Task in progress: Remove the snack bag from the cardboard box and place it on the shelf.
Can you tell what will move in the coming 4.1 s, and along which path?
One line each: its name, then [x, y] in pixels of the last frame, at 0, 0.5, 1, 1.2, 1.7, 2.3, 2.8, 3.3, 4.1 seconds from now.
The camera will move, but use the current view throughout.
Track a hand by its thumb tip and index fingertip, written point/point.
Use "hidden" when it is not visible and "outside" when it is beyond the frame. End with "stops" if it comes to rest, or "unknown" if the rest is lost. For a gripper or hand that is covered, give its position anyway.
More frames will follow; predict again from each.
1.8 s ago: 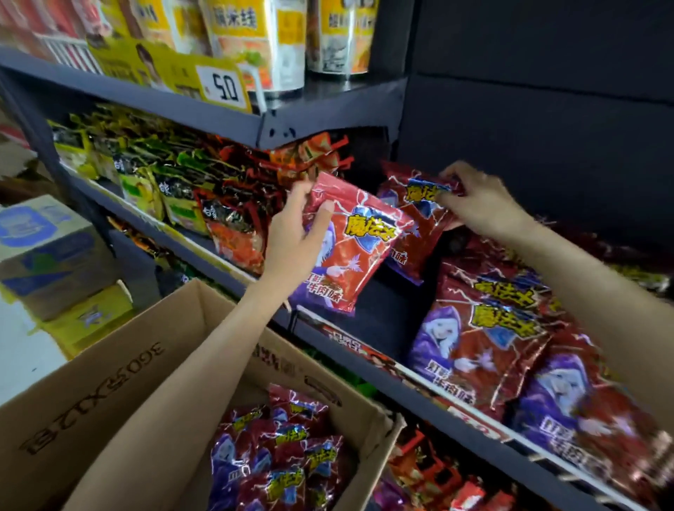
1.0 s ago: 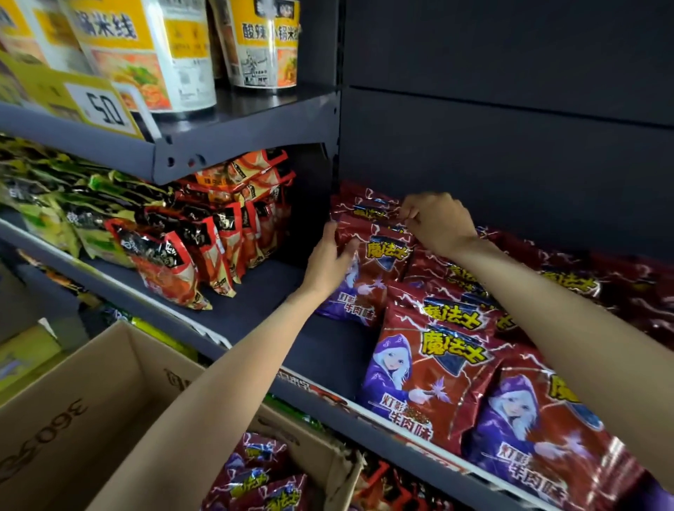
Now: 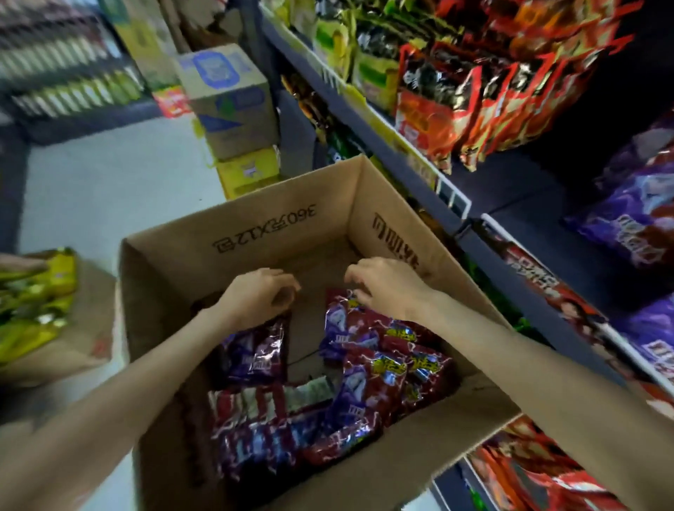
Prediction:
red and purple snack bag: [251, 335] [237, 312] [260, 293] [261, 284] [266, 259] [427, 202] [618, 167] outside [639, 217]
red and purple snack bag: [353, 325] [345, 328] [341, 332] [331, 320] [373, 257] [617, 196] [652, 176] [641, 231] outside
left hand: [291, 295]/[299, 288] [260, 343]/[252, 304] [257, 296]/[255, 281] [249, 279]/[243, 270] [249, 249]/[247, 243] [385, 153]/[390, 143] [625, 124]/[607, 83] outside [587, 235]/[624, 199]
right hand: [353, 284]/[346, 275] [339, 305]/[329, 286] [334, 317]/[333, 290] [327, 310]/[324, 287] [387, 226]/[392, 223] outside outside outside outside

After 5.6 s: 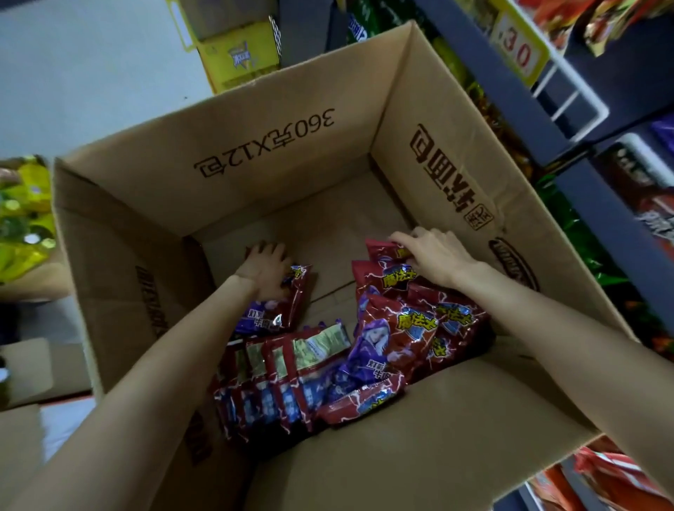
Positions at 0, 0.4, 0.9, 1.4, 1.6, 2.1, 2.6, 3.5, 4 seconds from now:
red and purple snack bag: [276, 302] [285, 284] [406, 192] outside outside outside outside outside outside
red and purple snack bag: [392, 255] [389, 249] [615, 167] outside outside outside outside hidden hidden
red and purple snack bag: [319, 363] [319, 363] [319, 363] [319, 363] [319, 363] [319, 363] [319, 363] [319, 363] [316, 349]
left hand: [291, 290]/[293, 257] [291, 266]/[307, 244] [399, 154]/[393, 107] unknown
right hand: [409, 255]/[390, 233] [411, 250]/[404, 231] outside outside outside outside outside [375, 281]/[369, 258] [382, 319]/[369, 273]

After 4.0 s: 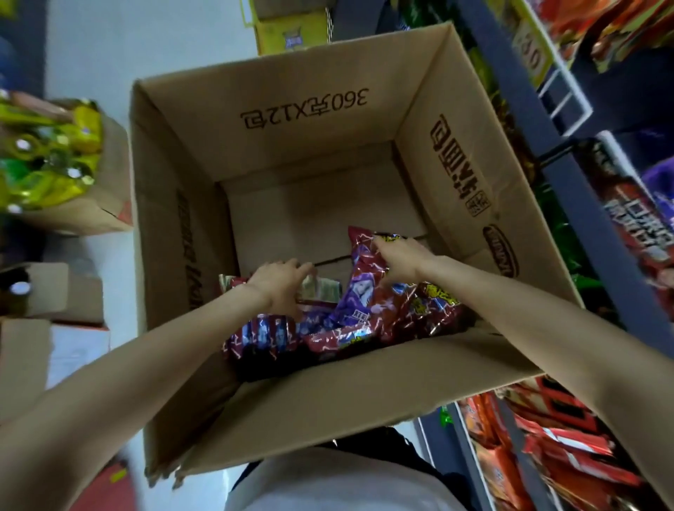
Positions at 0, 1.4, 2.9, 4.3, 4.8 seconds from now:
red and purple snack bag: [313, 298] [571, 98] outside outside outside
red and purple snack bag: [371, 295] outside outside stops
left hand: [305, 315]/[315, 266] [597, 11]/outside outside outside [540, 202]/[528, 195]
right hand: [376, 284]/[372, 244] outside outside outside [588, 232]/[573, 212]

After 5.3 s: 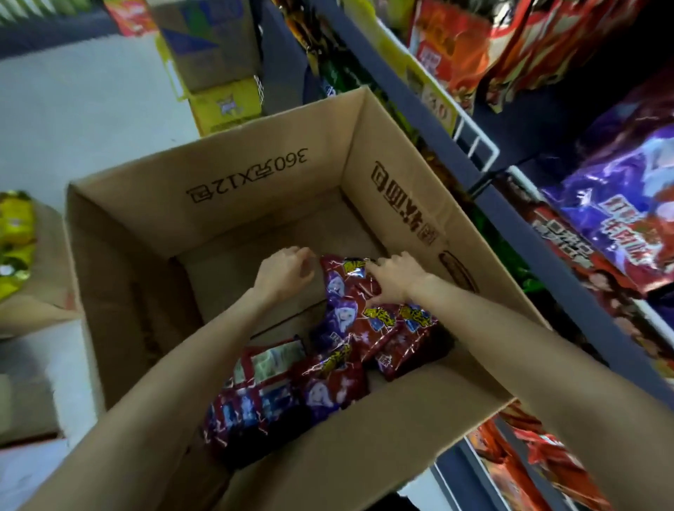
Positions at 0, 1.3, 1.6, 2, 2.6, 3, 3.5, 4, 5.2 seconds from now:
red and purple snack bag: [342, 276] [354, 138] [452, 33] [567, 23] [649, 30] [639, 46] [625, 25] [657, 34] [631, 54]
red and purple snack bag: [360, 316] [565, 171] outside outside outside outside outside outside hidden
left hand: [315, 268]/[313, 254] [327, 109]/[327, 94] [419, 11]/outside outside outside outside outside [639, 44]/[632, 4] [274, 281]/[279, 267]
right hand: [364, 303]/[368, 263] [638, 141]/[653, 110] outside outside outside outside outside outside [323, 276]/[313, 264]

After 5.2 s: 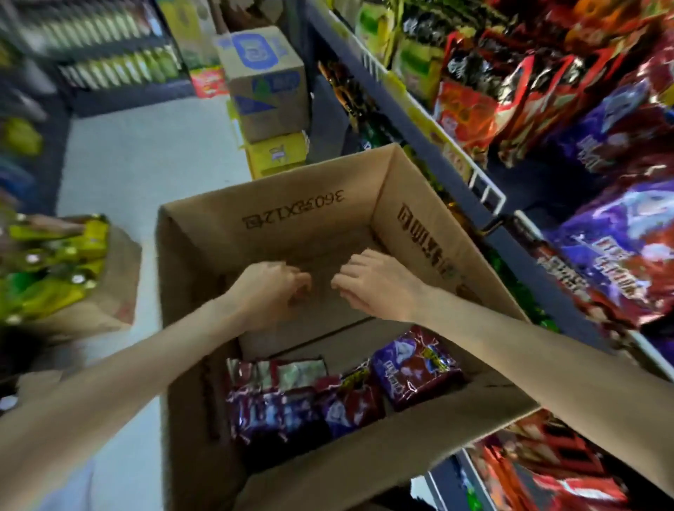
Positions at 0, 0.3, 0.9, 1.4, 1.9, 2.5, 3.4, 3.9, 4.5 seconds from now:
red and purple snack bag: [298, 388] [298, 388] [292, 367] [291, 301] [389, 184] [621, 88] [593, 135] [600, 142] [579, 157]
red and purple snack bag: [351, 400] [351, 400] [349, 371] [373, 299] [571, 121] [649, 100] [671, 75] outside hidden
left hand: [305, 296]/[311, 285] [299, 362]/[294, 341] [287, 376]/[279, 333] [266, 273]/[271, 271] [344, 130]/[358, 151] [572, 52]/[562, 62] [551, 166]/[560, 99] [565, 174]/[593, 114] [381, 237]/[374, 242]
right hand: [347, 296]/[339, 285] [335, 373]/[320, 357] [357, 349]/[359, 339] [388, 283]/[394, 275] [667, 120]/[658, 118] outside [661, 109]/[649, 127] outside [423, 260]/[420, 257]

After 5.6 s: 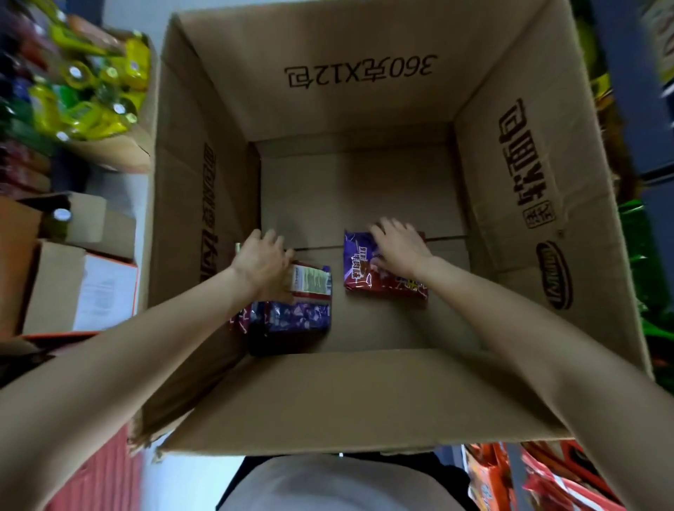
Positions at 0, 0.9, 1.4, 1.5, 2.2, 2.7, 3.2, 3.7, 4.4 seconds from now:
red and purple snack bag: [298, 298] [313, 273] [371, 222] [419, 190] hidden hidden hidden hidden hidden
red and purple snack bag: [381, 267] [381, 254] [486, 199] [594, 152] hidden hidden hidden hidden hidden
left hand: [298, 294]/[288, 245] [319, 259]/[331, 222] [344, 202]/[363, 165] [369, 160]/[395, 106] unknown
right hand: [370, 259]/[368, 224] [398, 255]/[395, 217] [509, 172]/[513, 165] [614, 120]/[618, 120] unknown

